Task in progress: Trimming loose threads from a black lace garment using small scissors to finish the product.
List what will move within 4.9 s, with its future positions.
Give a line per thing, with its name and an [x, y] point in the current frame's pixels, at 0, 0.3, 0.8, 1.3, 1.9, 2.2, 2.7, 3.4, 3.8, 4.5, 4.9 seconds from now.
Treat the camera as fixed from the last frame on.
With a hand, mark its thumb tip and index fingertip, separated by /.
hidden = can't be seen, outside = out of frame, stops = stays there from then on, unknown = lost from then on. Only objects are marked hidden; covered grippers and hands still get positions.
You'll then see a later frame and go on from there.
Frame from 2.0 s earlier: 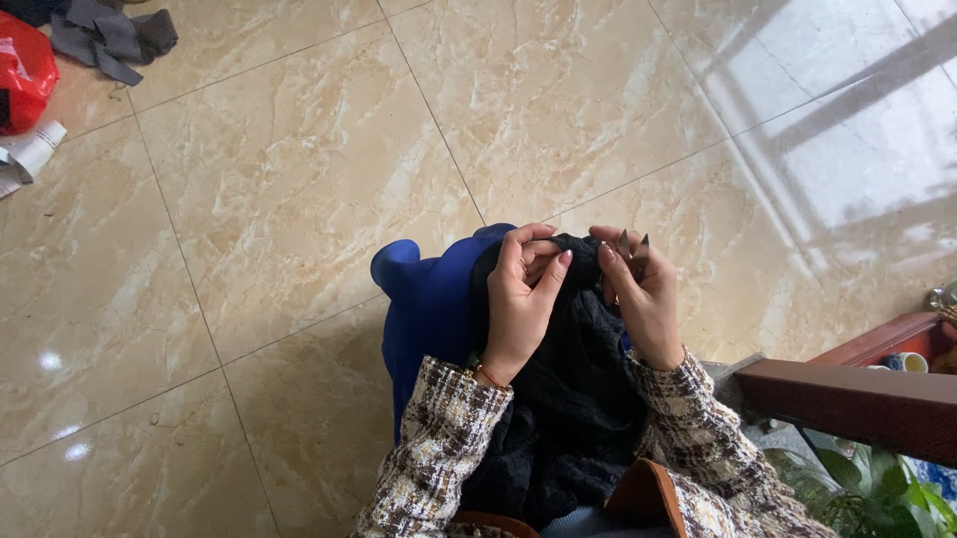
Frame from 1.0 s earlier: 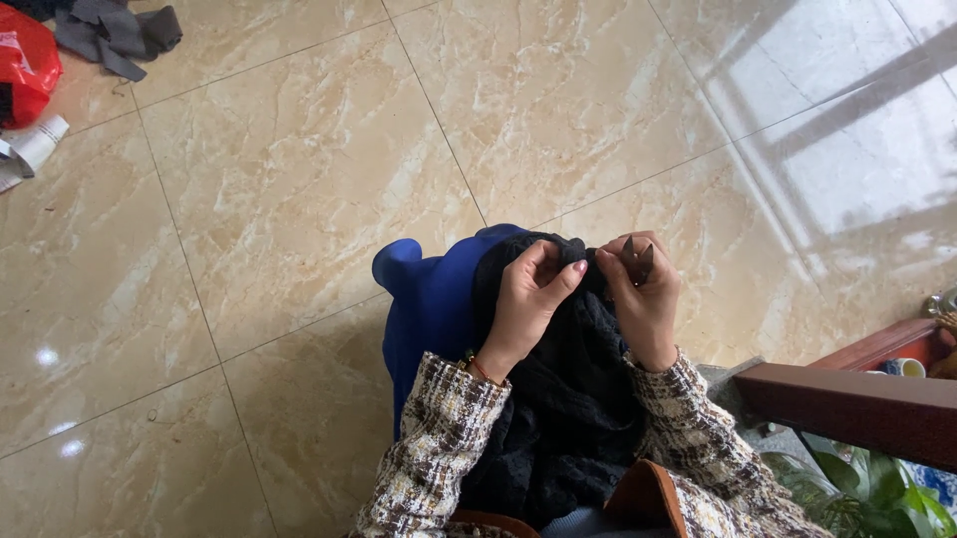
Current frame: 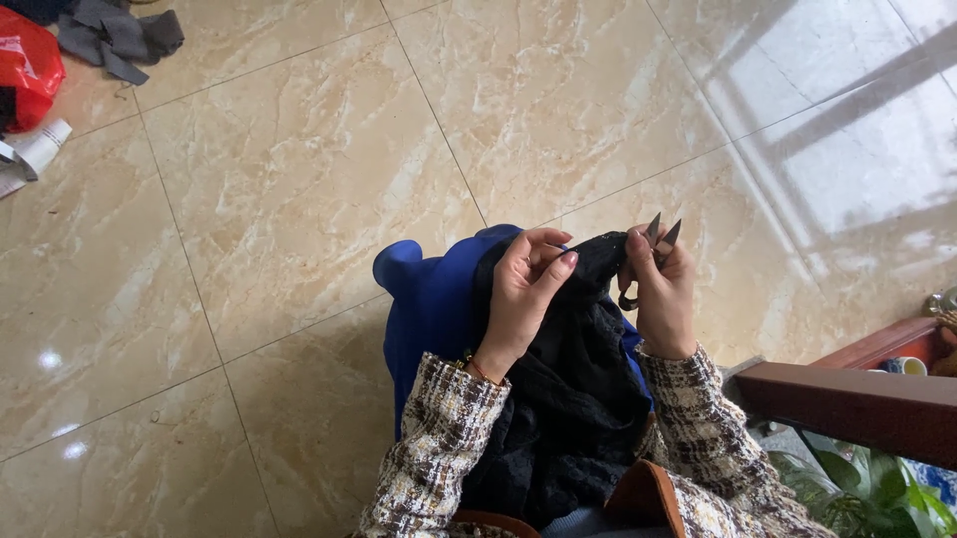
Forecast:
small thread scissors: [649, 256] [650, 256] [653, 255] [647, 256] [648, 254] [627, 259] [654, 253] [645, 265] [645, 271] [640, 262] [610, 272]
left hand: [573, 257]/[567, 240] [565, 252]/[551, 241] [565, 253]/[554, 234] [585, 266]/[576, 248] [574, 258]/[581, 260] [563, 249]/[576, 249] [570, 254]/[553, 246] [557, 243]/[551, 211] [569, 257]/[549, 255] [564, 247]/[553, 255] [551, 244]/[535, 248]
right hand: [633, 233]/[624, 239] [635, 233]/[627, 234] [630, 240]/[632, 232] [617, 237]/[609, 256] [623, 233]/[616, 225] [599, 251]/[592, 237] [628, 235]/[624, 238] [610, 255]/[609, 253] [609, 259]/[611, 250] [613, 245]/[596, 226] [580, 281]/[580, 277]

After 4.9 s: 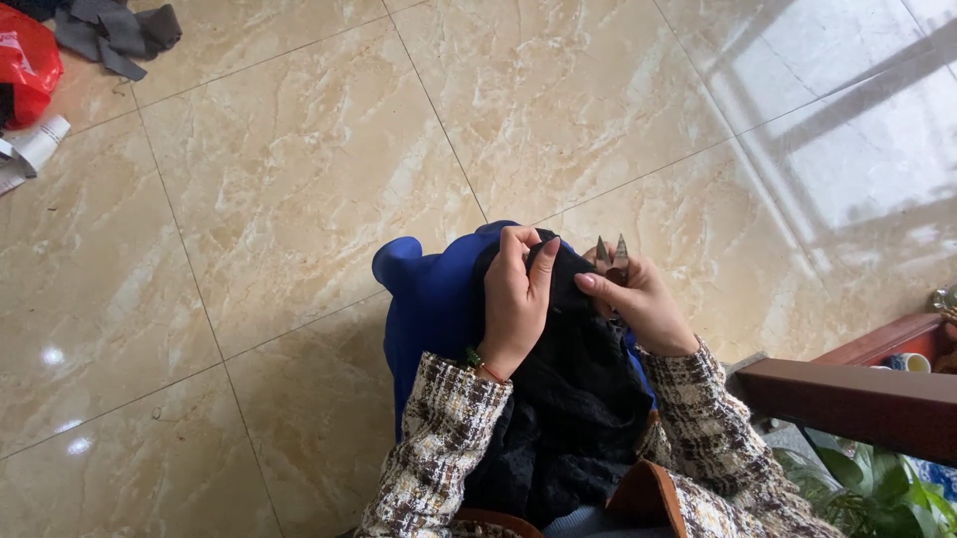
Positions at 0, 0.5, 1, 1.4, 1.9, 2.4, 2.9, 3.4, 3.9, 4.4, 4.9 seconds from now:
small thread scissors: [612, 269] [613, 272] [622, 272] [622, 269] [632, 250] [633, 246] [595, 291] [596, 289] [596, 288] [589, 288] [616, 303]
left hand: [551, 241]/[536, 245] [546, 237]/[535, 248] [567, 242]/[562, 230] [587, 259]/[578, 234] [547, 238]/[551, 249] [550, 238]/[542, 241] [555, 243]/[535, 239] [564, 244]/[537, 237] [565, 245]/[539, 240] [553, 246]/[552, 255] [580, 308]/[593, 302]
right hand: [581, 278]/[581, 274] [600, 255]/[585, 250] [605, 248]/[586, 248] [593, 270]/[593, 279] [600, 248]/[599, 254] [630, 238]/[621, 213] [590, 272]/[583, 228] [589, 269]/[581, 231] [590, 269]/[582, 235] [586, 268]/[571, 236] [607, 314]/[591, 281]

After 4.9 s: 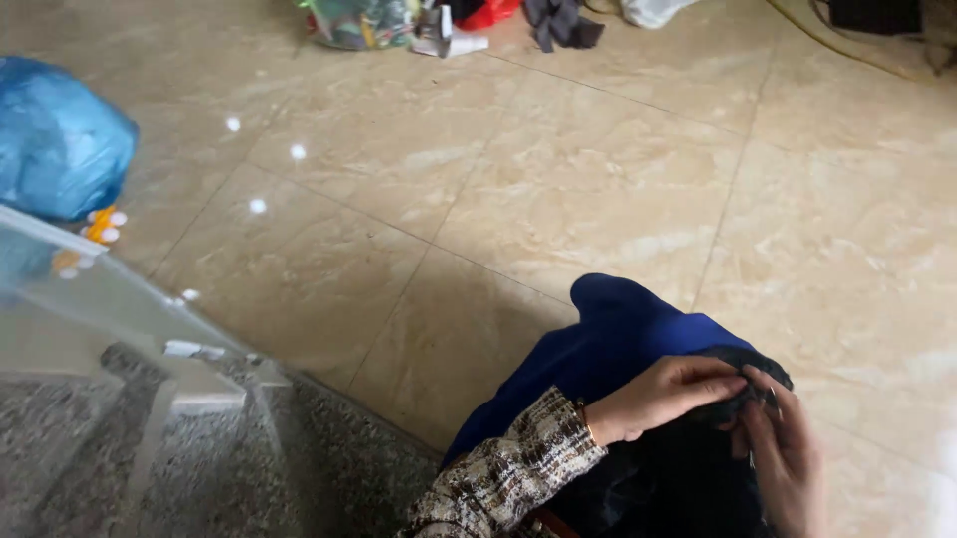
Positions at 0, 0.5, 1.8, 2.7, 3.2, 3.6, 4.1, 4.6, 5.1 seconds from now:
black lace garment: [688, 456] [678, 430] [674, 405] [698, 400] [698, 415] [695, 412] [697, 408] [696, 412] [701, 402]
small thread scissors: [769, 403] [782, 393] [755, 329] [808, 305] [770, 326] [788, 310] [802, 314] [787, 329] [849, 316]
left hand: [737, 386]/[752, 388] [710, 373]/[702, 375] [705, 340]/[688, 338] [736, 278]/[738, 277] [739, 292]/[733, 298] [732, 290]/[731, 292] [714, 284]/[713, 271] [724, 295]/[709, 283] [690, 259]/[691, 268]
right hand: [753, 408]/[749, 371] [758, 389]/[753, 359] [726, 318]/[721, 336] [769, 294]/[781, 281] [735, 298]/[741, 291] [768, 287]/[762, 282] [761, 296]/[752, 292] [736, 306]/[744, 295] [835, 280]/[813, 285]

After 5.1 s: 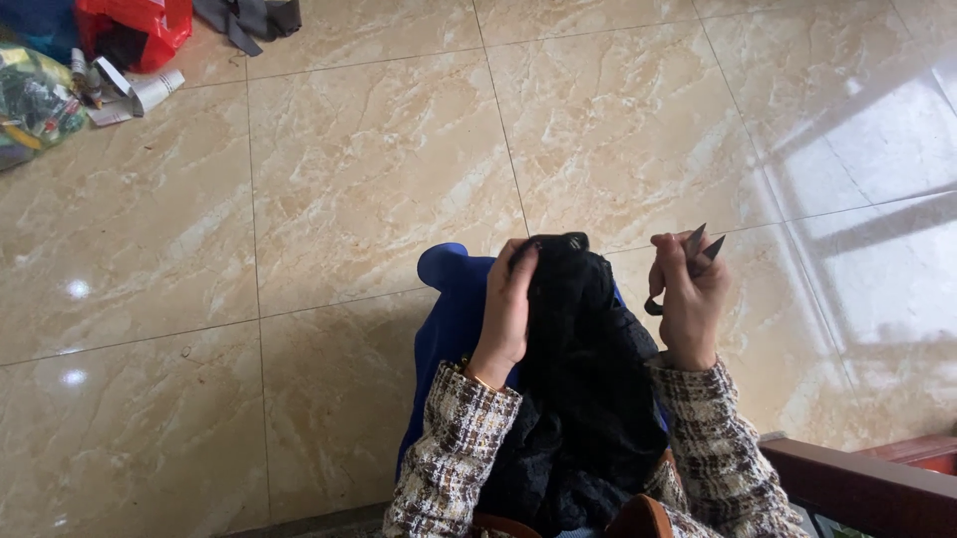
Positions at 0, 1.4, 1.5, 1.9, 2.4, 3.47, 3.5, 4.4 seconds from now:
black lace garment: [577, 386] [592, 373] [592, 374] [598, 380] [547, 382] [456, 388] [447, 386] [492, 372]
small thread scissors: [686, 266] [721, 298] [701, 298] [695, 296] [681, 300] [648, 334] [647, 335] [658, 264]
left hand: [538, 245]/[543, 253] [565, 398]/[520, 368] [544, 388]/[535, 391] [567, 392]/[534, 364] [382, 377]/[402, 347] [219, 345]/[214, 338] [196, 356]/[195, 350] [473, 500]/[432, 407]
right hand: [668, 235]/[653, 244] [699, 286]/[710, 316] [673, 293]/[671, 289] [661, 277]/[676, 285] [649, 292]/[658, 305] [620, 335]/[607, 315] [618, 338]/[606, 317] [621, 259]/[623, 270]

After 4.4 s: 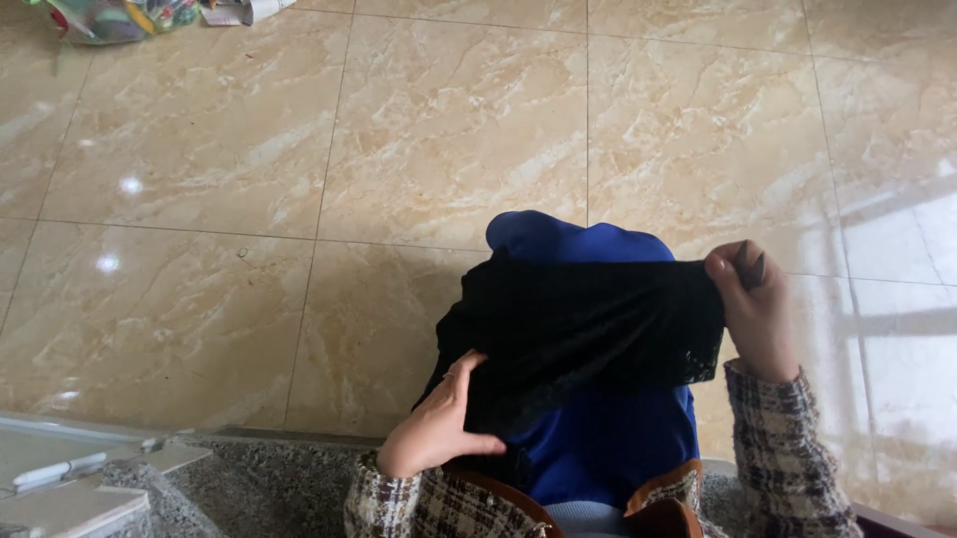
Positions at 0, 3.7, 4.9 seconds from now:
black lace garment: [553, 336] [750, 293] [616, 298]
small thread scissors: [752, 271] hidden [790, 218]
left hand: [508, 451]/[483, 356] [470, 251]/[473, 162] [533, 263]/[516, 224]
right hand: [713, 258]/[712, 270] [852, 231]/[845, 187] [728, 238]/[728, 245]

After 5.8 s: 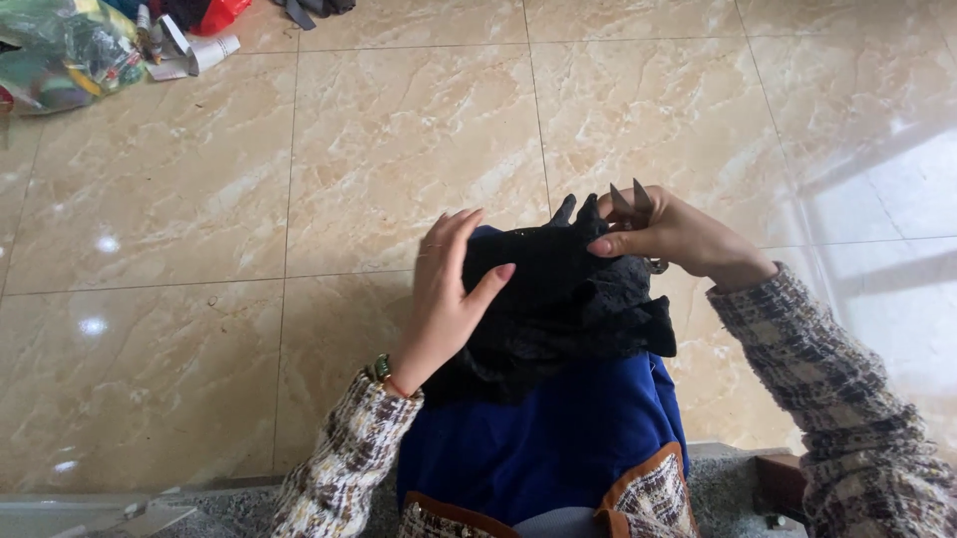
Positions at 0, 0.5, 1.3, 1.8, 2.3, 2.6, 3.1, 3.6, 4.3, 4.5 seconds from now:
black lace garment: [550, 302] [543, 302] [543, 296] [543, 302] [539, 305] [539, 302] [541, 311] [557, 309] [577, 304] [576, 305]
small thread scissors: [639, 223] [638, 215] [618, 211] [641, 191] [604, 224] [619, 211] [629, 230] [675, 239] [755, 245] [789, 257]
left hand: [515, 262]/[483, 211] [497, 217]/[510, 231] [500, 218]/[490, 208] [504, 231]/[523, 228] [500, 218]/[523, 227] [499, 223]/[514, 235] [534, 230]/[543, 244] [556, 234]/[560, 221] [541, 292]/[538, 285] [517, 313]/[517, 318]
right hand: [586, 253]/[585, 240] [601, 205]/[581, 218] [568, 223]/[577, 221] [603, 174]/[591, 164] [554, 236]/[555, 202] [562, 223]/[573, 210] [566, 248]/[573, 207] [629, 236]/[625, 208] [732, 222]/[721, 189] [762, 234]/[755, 201]

